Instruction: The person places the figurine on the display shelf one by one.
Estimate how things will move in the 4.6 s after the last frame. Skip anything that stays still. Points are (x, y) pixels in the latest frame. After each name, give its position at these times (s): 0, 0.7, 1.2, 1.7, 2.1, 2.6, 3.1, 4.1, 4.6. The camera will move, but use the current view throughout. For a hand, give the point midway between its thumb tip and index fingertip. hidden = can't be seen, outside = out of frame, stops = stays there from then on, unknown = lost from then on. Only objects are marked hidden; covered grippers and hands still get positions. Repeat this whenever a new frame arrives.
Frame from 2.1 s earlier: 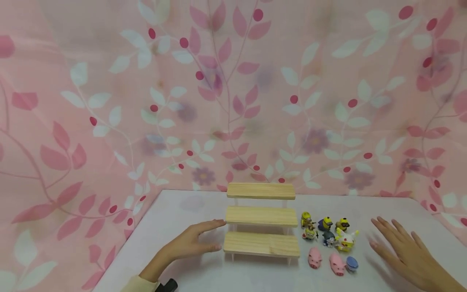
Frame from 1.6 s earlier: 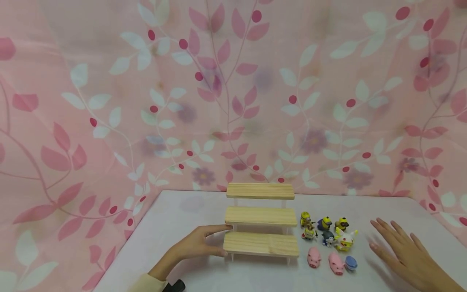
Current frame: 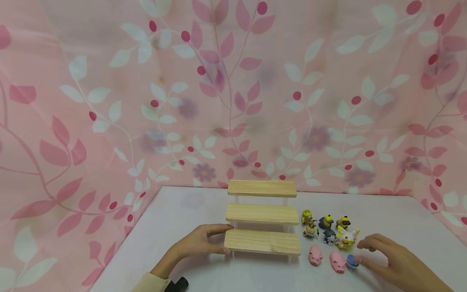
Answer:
small blue figurine: (352, 262) (353, 261) (353, 261) (355, 259) (347, 253) (321, 239) (298, 232) (252, 232) (239, 233)
right hand: (355, 258) (352, 266) (352, 265) (353, 262) (345, 258) (321, 244) (297, 237) (249, 235) (237, 237)

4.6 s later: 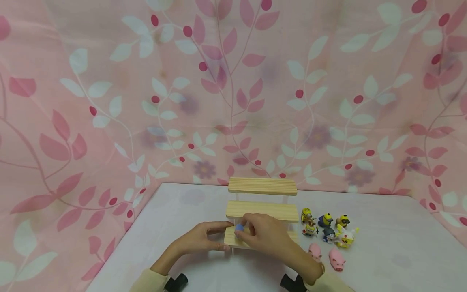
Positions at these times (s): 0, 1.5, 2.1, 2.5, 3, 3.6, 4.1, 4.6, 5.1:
right hand: (237, 234) (256, 238) (272, 240) (283, 243) (299, 249) (318, 254) (326, 258) (331, 262) (332, 264)

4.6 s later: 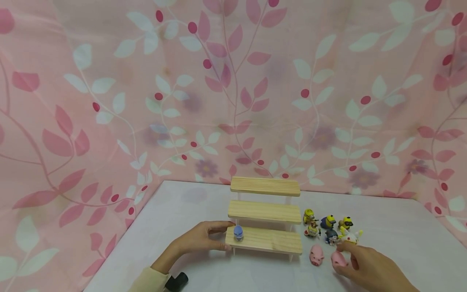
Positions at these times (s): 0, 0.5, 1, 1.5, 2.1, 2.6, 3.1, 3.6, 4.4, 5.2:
pink pig figurine: (339, 260) (338, 261) (338, 260) (340, 259) (330, 254) (320, 251) (305, 245) (287, 239) (266, 236) (262, 235)
right hand: (333, 265) (335, 267) (335, 267) (336, 266) (328, 261) (318, 258) (301, 250) (284, 242) (263, 240) (261, 239)

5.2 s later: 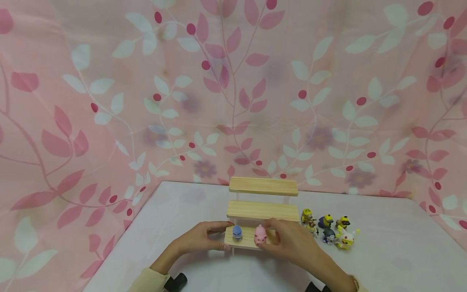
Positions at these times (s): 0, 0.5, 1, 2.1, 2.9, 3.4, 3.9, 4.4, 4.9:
pink pig figurine: (314, 255) (314, 255) (314, 255) (314, 255) (315, 254) (318, 253) (319, 250) (311, 245) (296, 240)
right hand: (260, 239) (272, 242) (287, 246) (310, 252) (313, 260) (317, 260) (318, 259) (308, 251) (293, 246)

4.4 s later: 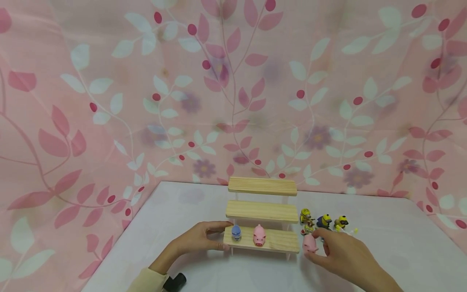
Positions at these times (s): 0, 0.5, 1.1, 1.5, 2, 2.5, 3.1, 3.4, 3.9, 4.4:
pink pig figurine: (310, 244) (295, 239) (284, 237) stops
right hand: (307, 250) (292, 245) (280, 242) (282, 242) (294, 239) (305, 234) (307, 228) stops

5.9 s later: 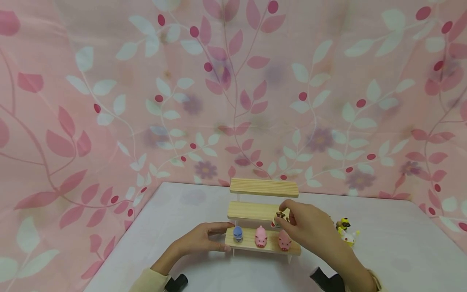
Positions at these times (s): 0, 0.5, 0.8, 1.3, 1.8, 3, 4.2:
brown and cream figurine: (281, 218) (258, 213) (248, 208) (238, 205) stops
right hand: (275, 220) (253, 214) (244, 207) (235, 203) (234, 202) (261, 218) (307, 225)

